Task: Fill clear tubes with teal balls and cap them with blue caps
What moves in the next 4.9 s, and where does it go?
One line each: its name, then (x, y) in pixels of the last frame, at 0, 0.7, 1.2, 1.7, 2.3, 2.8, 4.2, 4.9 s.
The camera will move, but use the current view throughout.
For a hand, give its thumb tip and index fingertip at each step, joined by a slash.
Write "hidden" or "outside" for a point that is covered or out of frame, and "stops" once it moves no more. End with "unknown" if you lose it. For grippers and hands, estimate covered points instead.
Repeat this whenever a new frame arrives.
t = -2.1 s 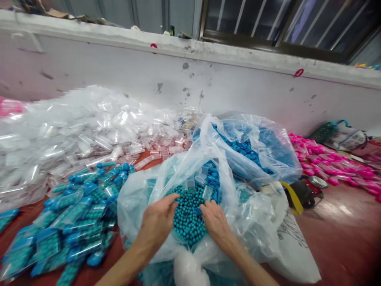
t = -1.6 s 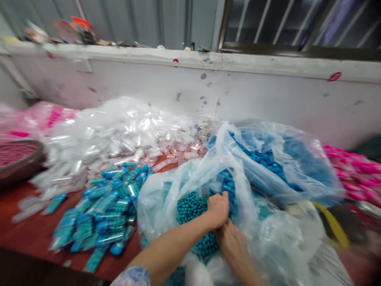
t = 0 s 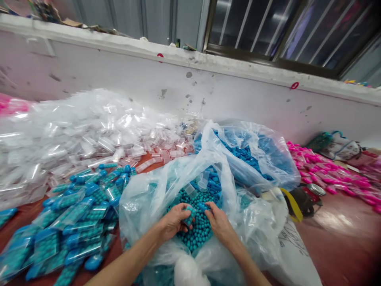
clear plastic tube: (188, 215) (186, 221) (185, 220) (187, 225) (188, 227) (187, 226) hidden (115, 218)
blue cap: (202, 207) (205, 205) (197, 207) (191, 215) (192, 215) (190, 214) hidden (116, 205)
left hand: (195, 210)/(192, 210) (195, 215)/(191, 214) (193, 215)/(190, 206) (195, 217)/(194, 210) (195, 218)/(193, 211) (194, 221)/(192, 206) (126, 195)/(121, 181) (179, 208)/(191, 199)
right hand: (208, 209)/(202, 205) (211, 211)/(204, 203) (203, 216)/(197, 210) (199, 218)/(193, 221) (200, 220)/(194, 215) (188, 242)/(190, 209) (203, 221)/(199, 211) (192, 213)/(190, 209)

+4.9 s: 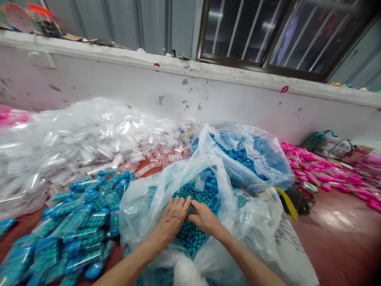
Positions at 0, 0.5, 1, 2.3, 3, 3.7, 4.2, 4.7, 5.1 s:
clear plastic tube: hidden hidden hidden (191, 219) (189, 224) (187, 229) (188, 224) (190, 232) (118, 198)
blue cap: hidden hidden hidden (205, 209) (193, 215) (190, 220) (187, 213) (188, 218) (126, 187)
left hand: (178, 212)/(190, 202) (191, 207)/(192, 192) unknown
right hand: (191, 216)/(189, 212) (205, 216)/(199, 209) (209, 230)/(203, 225) (208, 213)/(204, 206) (200, 216)/(195, 223) (198, 216)/(195, 206) (184, 242)/(188, 206) (183, 240)/(188, 212) (192, 232)/(190, 212)

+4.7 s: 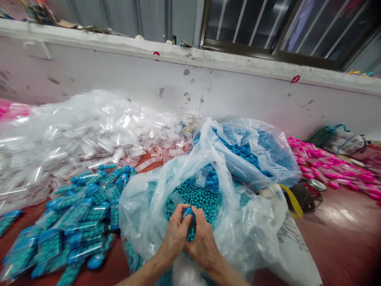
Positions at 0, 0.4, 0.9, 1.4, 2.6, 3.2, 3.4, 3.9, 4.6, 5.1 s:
clear plastic tube: (190, 226) (118, 193) (104, 193) (104, 193) (104, 193) (104, 193) (104, 193) (104, 193) hidden hidden
blue cap: (189, 213) (126, 182) (106, 183) (106, 183) (106, 183) (106, 183) (106, 183) (106, 183) hidden hidden
clear plastic tube: (176, 199) (176, 199) hidden hidden (186, 220) (191, 222) (186, 221) (184, 217) (197, 225) (199, 229)
blue cap: hidden hidden hidden hidden (202, 204) (200, 214) (202, 209) (190, 210) (198, 215) (200, 218)
left hand: (193, 215)/(193, 210) (132, 188)/(127, 173) (171, 212)/(184, 198) (185, 225)/(189, 217) (191, 214)/(188, 215) (193, 214)/(193, 212) (193, 215)/(192, 211) (190, 213)/(191, 209) (202, 217)/(197, 211) (205, 219)/(197, 212)
right hand: (182, 235)/(188, 208) (192, 228)/(190, 208) (181, 206)/(177, 205) (213, 189)/(207, 185) (213, 210)/(207, 211) (198, 221)/(192, 213) (200, 215)/(195, 206) (194, 212)/(190, 205) (205, 226)/(196, 211) (213, 223)/(209, 210)

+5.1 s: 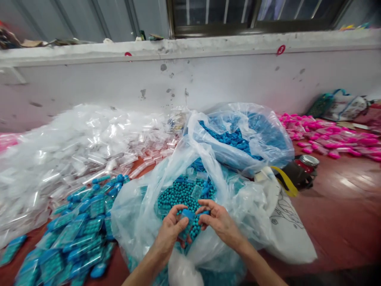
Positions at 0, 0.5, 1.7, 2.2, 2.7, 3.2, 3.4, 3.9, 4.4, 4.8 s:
clear plastic tube: (185, 227) (179, 238) hidden hidden hidden hidden hidden hidden hidden hidden
blue cap: (188, 215) (184, 225) hidden hidden hidden hidden hidden hidden hidden hidden
clear plastic tube: hidden hidden hidden (174, 211) (177, 215) (182, 212) (184, 211) (188, 208) (182, 213) (181, 216)
left hand: (190, 217)/(186, 210) (184, 229)/(182, 217) (92, 208)/(77, 194) (172, 214)/(173, 205) (180, 219)/(180, 214) (178, 210)/(178, 213) (190, 207)/(188, 208) (190, 205)/(188, 205) (183, 213)/(184, 205) (190, 212)/(187, 211)
right hand: (199, 219)/(196, 206) (182, 247)/(179, 221) (166, 221)/(165, 212) (180, 209)/(178, 210) (181, 213)/(182, 210) (203, 197)/(198, 195) (205, 192)/(203, 186) (202, 198)/(198, 183) (201, 208)/(194, 205) (199, 208)/(198, 210)

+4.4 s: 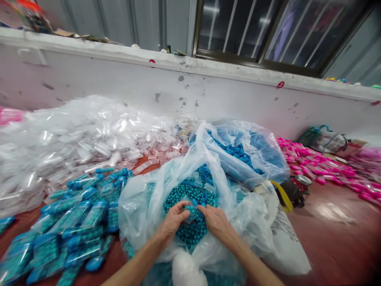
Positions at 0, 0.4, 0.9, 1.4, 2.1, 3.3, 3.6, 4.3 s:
clear plastic tube: (190, 211) (185, 217) (189, 209) (188, 217) (187, 223) (190, 221) (190, 226) (165, 221)
blue cap: hidden hidden (201, 208) (192, 208) (191, 213) (194, 215) (191, 215) (171, 212)
left hand: (193, 211)/(191, 204) (194, 213)/(191, 212) (194, 203)/(191, 204) (194, 213)/(193, 207) (192, 215)/(190, 205) (193, 222)/(192, 204) (195, 221)/(196, 206) (168, 216)/(170, 204)
right hand: (205, 211)/(198, 208) (203, 211)/(201, 214) (206, 208)/(204, 208) (195, 208)/(190, 208) (196, 216)/(194, 224) (197, 216)/(194, 199) (185, 250)/(191, 207) (187, 239)/(189, 205)

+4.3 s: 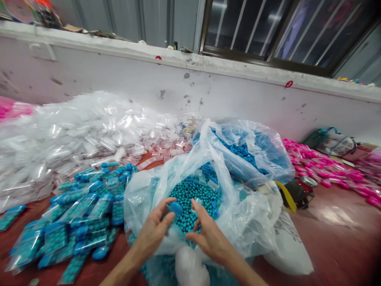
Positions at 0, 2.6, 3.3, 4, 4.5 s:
clear plastic tube: hidden hidden (199, 199) (194, 208) (191, 212)
blue cap: hidden hidden (207, 198) (198, 199) (195, 202)
left hand: (173, 211)/(174, 200) (202, 196)/(201, 201) (203, 197)/(200, 198) (200, 203)/(199, 201) (198, 202)/(196, 198)
right hand: (191, 235)/(192, 201) (212, 197)/(209, 196) (207, 193)/(204, 193) (203, 198)/(197, 193) (201, 206)/(191, 205)

